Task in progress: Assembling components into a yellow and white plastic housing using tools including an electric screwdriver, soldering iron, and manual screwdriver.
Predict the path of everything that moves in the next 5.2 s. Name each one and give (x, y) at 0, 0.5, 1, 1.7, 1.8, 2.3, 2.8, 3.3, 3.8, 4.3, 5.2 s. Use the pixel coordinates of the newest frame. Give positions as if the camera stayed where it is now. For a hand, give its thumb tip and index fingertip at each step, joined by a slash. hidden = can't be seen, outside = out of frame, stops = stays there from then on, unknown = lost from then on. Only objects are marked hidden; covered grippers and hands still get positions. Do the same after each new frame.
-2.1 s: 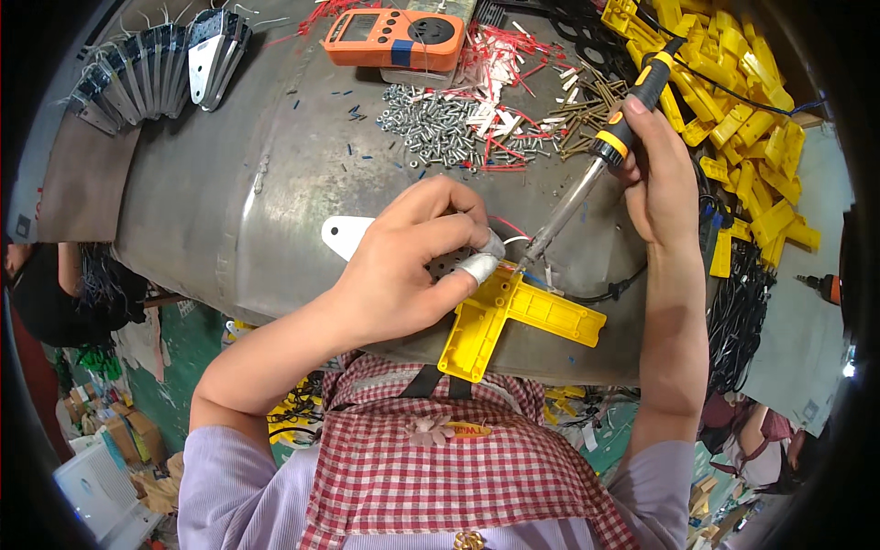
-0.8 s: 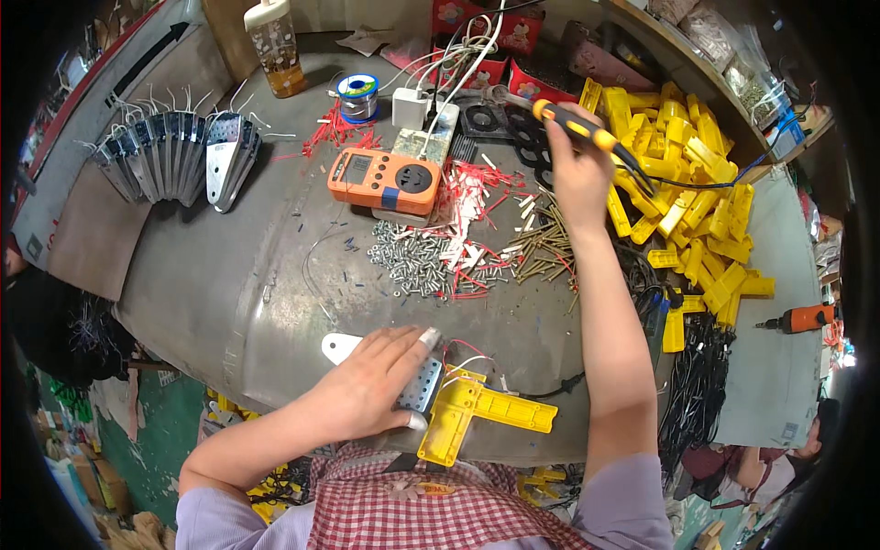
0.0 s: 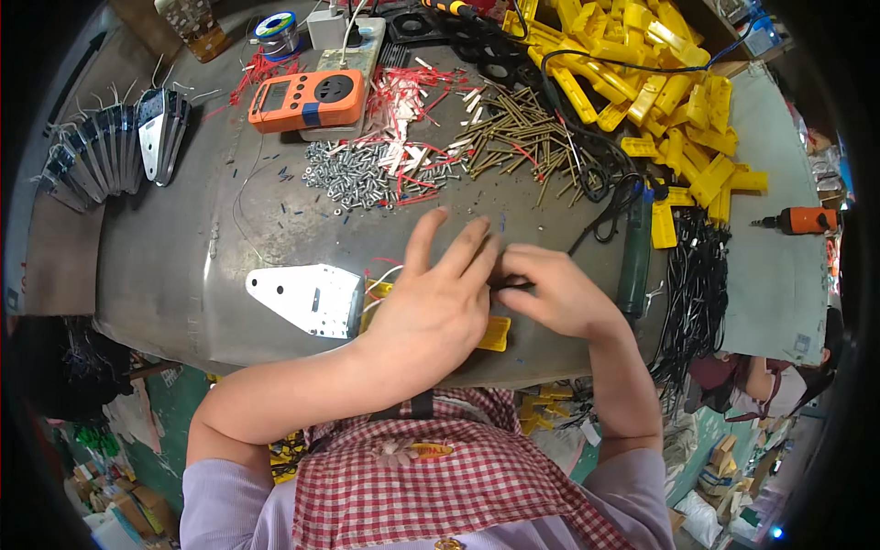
yellow T-shaped housing base: (488, 331) (488, 331) (419, 321) (439, 311) (438, 311) (430, 310) (431, 306) (437, 327) (435, 327) (431, 319) (441, 324)
metal heating plate with perforated guard: (311, 298) (311, 298) (311, 298) (311, 298) (311, 298) (303, 291) (298, 285) (304, 286) (302, 284) (322, 293) (319, 280)
green and orange manual screwdriver: hidden hidden hidden hidden hidden hidden hidden (555, 256) (563, 258) (529, 316) (558, 190)
black power cord: (577, 247) (545, 240) (552, 235) (558, 241) (559, 250) (563, 274) stops
left hand: (468, 310)/(471, 281) (384, 275)/(390, 246) (413, 302)/(405, 266) (408, 312)/(404, 292) (412, 308)/(409, 285) (403, 319)/(407, 307) (401, 303)/(411, 273) (411, 319)/(422, 294) (404, 323)/(420, 297) (404, 358)/(414, 332) (477, 327)/(447, 225)
right hand: (502, 299)/(494, 279) (442, 266)/(438, 254) (462, 293)/(458, 278) (451, 287)/(454, 279) (450, 292)/(449, 282) (547, 106)/(551, 104) (551, 68)/(550, 66) (565, 235)/(537, 267) (588, 239)/(551, 272) (592, 287)/(514, 344) (536, 156)/(485, 143)

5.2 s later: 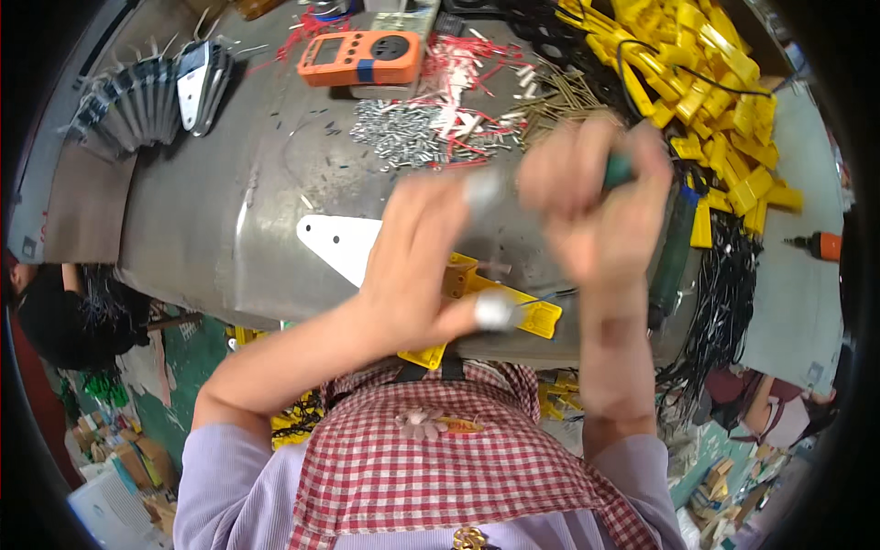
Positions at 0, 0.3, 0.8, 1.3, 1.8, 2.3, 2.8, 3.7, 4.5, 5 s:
yellow T-shaped housing base: (481, 296) (509, 268) (500, 262) (483, 258) (475, 250) (461, 264) (464, 253) (478, 264) (458, 322) hidden
metal heating plate with perforated guard: (346, 245) (346, 245) (356, 231) (361, 239) (354, 237) (353, 241) (357, 235) (363, 247) (327, 235) (345, 262)
yellow T-shaped housing cover: hidden hidden hidden hidden hidden (757, 183) (607, 232) (569, 312) (461, 260) (455, 259)
green and orange manual screwdriver: (612, 170) (573, 191) stops
black power cord: (600, 264) (599, 266) (569, 272) (604, 267) (611, 251) (611, 251) (611, 251) (611, 251) (611, 251) hidden
left hand: (516, 302)/(498, 192) (487, 296)/(511, 248) (449, 291)/(493, 268) (447, 314)/(472, 278) (434, 335)/(445, 298) (422, 354)/(434, 297) (429, 354)/(445, 296) (433, 354)/(448, 303) (471, 278)/(471, 210) (405, 167)/(404, 155)
right hand: (594, 133)/(542, 114) (594, 297)/(593, 253) (572, 284)/(576, 264) (501, 272)/(504, 260) (468, 276)/(458, 248) (733, 183)/(763, 191) (603, 211)/(582, 189) (540, 289)/(548, 244) (486, 264)/(503, 229) (513, 149)/(512, 136)

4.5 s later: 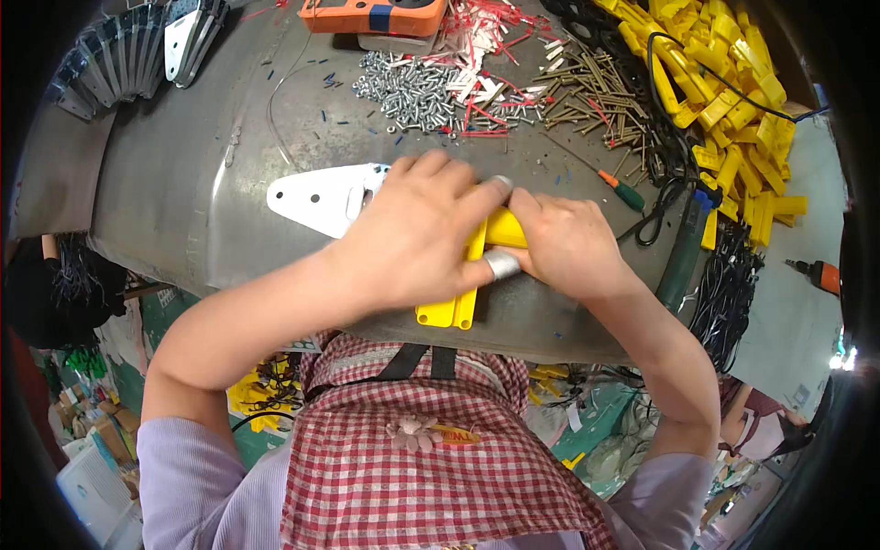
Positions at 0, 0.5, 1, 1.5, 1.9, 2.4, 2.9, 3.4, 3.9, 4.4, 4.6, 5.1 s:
metal heating plate with perforated guard: (330, 198) (350, 232) (350, 232) (350, 232) (350, 232) (350, 232) (297, 227) (356, 251) (356, 251) (356, 251) (356, 251) (340, 234)
yellow T-shaped housing cover: (474, 241) (467, 239) (467, 239) (467, 239) (456, 238) (461, 232) (462, 249) (462, 264) stops
left hand: (486, 262)/(494, 186) (422, 132)/(423, 119) (405, 133)/(417, 118) (385, 185)/(393, 135) (412, 341)/(441, 296) (431, 335)/(459, 306) (457, 260)/(459, 184) (400, 141)/(413, 118) (345, 136)/(351, 98) (397, 159)/(392, 117) (514, 210)/(524, 163) (524, 273)/(549, 231)
right hand: (498, 247)/(519, 211) (539, 129)/(539, 116) (481, 131)/(483, 128) (438, 151)/(437, 145) (482, 287)/(481, 280) (491, 213)/(493, 210) (495, 171)/(490, 161) (473, 132)/(471, 116) (415, 125)/(417, 118) (447, 140)/(449, 126) (571, 226)/(573, 206) (550, 286)/(557, 273)

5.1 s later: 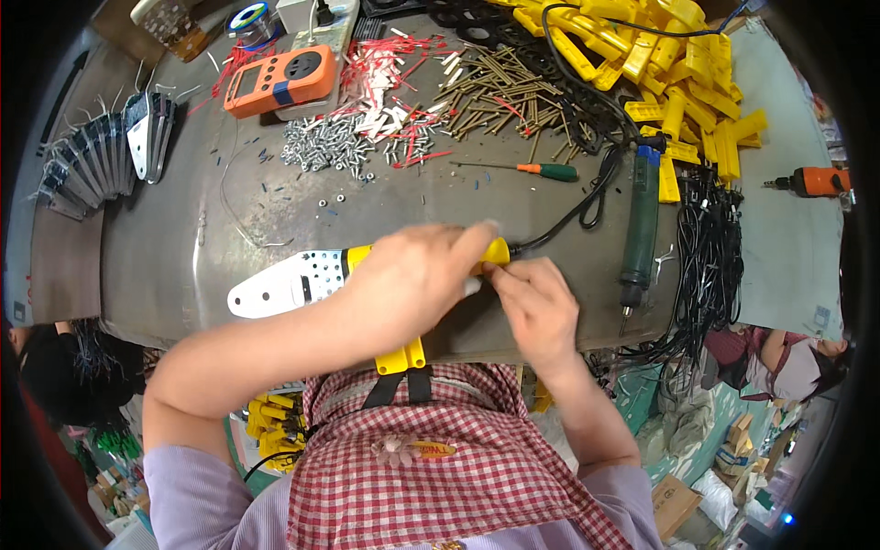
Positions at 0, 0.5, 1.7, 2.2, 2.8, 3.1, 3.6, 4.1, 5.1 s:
metal heating plate with perforated guard: (291, 286) (303, 282) (276, 274) (274, 272) (267, 287) (285, 276) (290, 290) (296, 295) (297, 273)
yellow T-shaped housing cover: (406, 289) (401, 274) (411, 284) (402, 283) (397, 290) (396, 300) (404, 312) (407, 305) (402, 300)
dark green electric screwdriver: (639, 227) (639, 227) (639, 227) (639, 227) (683, 228) (725, 252) (590, 249) (593, 249) (582, 340)
long brass bolt: hidden hidden (424, 296) (411, 278) hidden hidden hidden hidden hidden
left hand: (464, 283)/(476, 236) (494, 279)/(490, 238) (431, 223)/(434, 202) (407, 224)/(428, 195) (417, 247)/(408, 228) (449, 301)/(463, 255) (459, 310)/(466, 267) (462, 315)/(468, 281) (463, 305)/(474, 275)
right hand: (496, 288)/(497, 274) (513, 129)/(503, 117) (436, 311)/(444, 299) (436, 293)/(427, 268) (663, 251)/(685, 214) (749, 244)/(750, 179) (528, 289)/(576, 149) (563, 356)/(556, 150) (526, 399)/(572, 214)

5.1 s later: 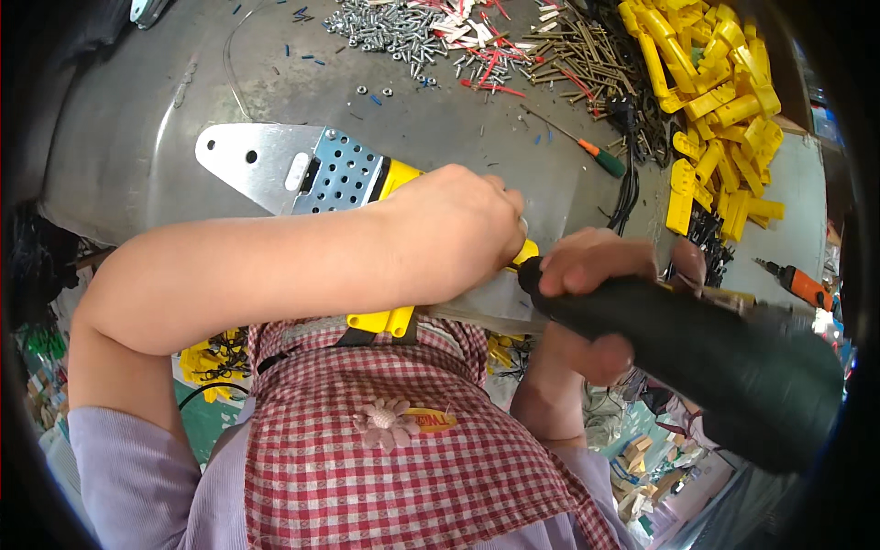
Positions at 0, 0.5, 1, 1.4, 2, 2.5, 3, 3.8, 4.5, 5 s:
metal heating plate with perforated guard: (291, 168) (361, 146) (318, 161) (279, 177) (308, 164) (322, 200) (321, 209) (320, 201) (352, 219) (340, 221)
yellow T-shaped housing cover: (410, 234) (490, 208) (495, 193) (488, 195) (498, 205) (484, 272) (470, 297) (468, 282) (464, 267) (461, 281)
dark green electric screwdriver: (687, 355) (661, 404) (668, 397) (659, 424) (627, 429) (741, 411) (728, 251) (658, 276) (628, 280) (623, 283)
long brass bolt: hidden hidden hidden hidden hidden hidden hidden (540, 243) (485, 243) (491, 260)
left hand: (481, 260)/(501, 232) (551, 192)/(554, 173) (457, 229)/(524, 138) (452, 244)/(492, 122) (431, 213)/(513, 177) (431, 267)/(497, 251) (430, 286)/(485, 277) (486, 308)/(523, 270) (416, 284)/(448, 137) (408, 313)/(464, 160)
right hand: (613, 399)/(694, 234) (625, 430)/(658, 270) (574, 447)/(703, 250) (592, 402)/(722, 269) (552, 462)/(669, 235) (673, 442)/(674, 227) (564, 317)/(675, 123) (707, 282)/(693, 239) (687, 291)/(672, 255) (677, 289)/(664, 256)

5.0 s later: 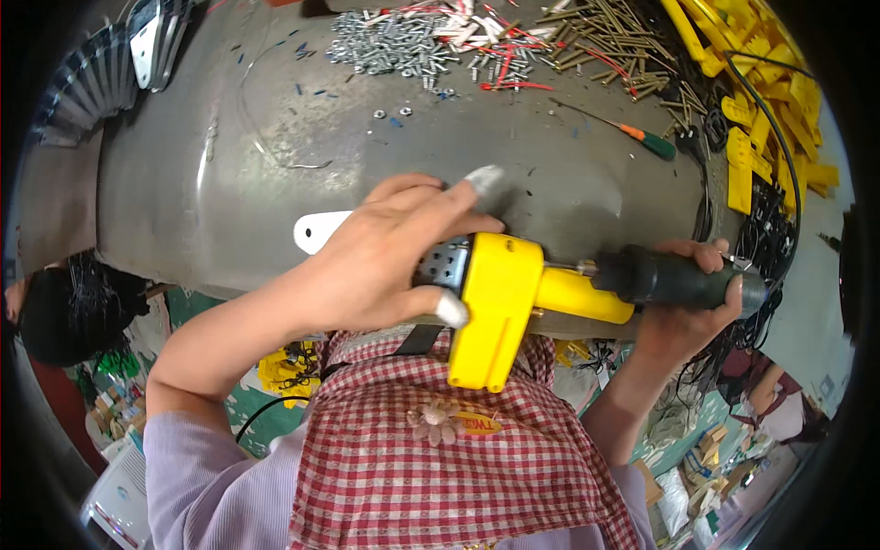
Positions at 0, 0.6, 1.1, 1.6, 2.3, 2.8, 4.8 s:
metal heating plate with perforated guard: (385, 247) (384, 257) (390, 261) (396, 265) (391, 264) (392, 259) (393, 250)
yellow T-shaped housing cover: (509, 296) (504, 293) (501, 292) (500, 293) (503, 286) (503, 283) (510, 269)
dark green electric screwdriver: (681, 280) (681, 274) (671, 283) (675, 288) (682, 271) (671, 264) (688, 298)
long brass bolt: (536, 312) (536, 312) (536, 312) (536, 312) (536, 312) (536, 312) (541, 282)
small steel nut: (380, 114) (411, 186) (439, 250) (440, 253) (448, 244) (440, 243) hidden
left hand: (457, 332)/(490, 178) (373, 145)/(383, 122) (421, 252)/(405, 243) (422, 255)/(412, 251) (430, 253)/(436, 233) (419, 254)/(406, 237) (438, 291)/(457, 208)
right hand: (738, 283)/(723, 245) (741, 281)/(727, 233) (738, 296)/(725, 250) (739, 302)/(729, 256) (742, 276)/(731, 226) (740, 271)/(724, 220) (751, 310)/(745, 261)

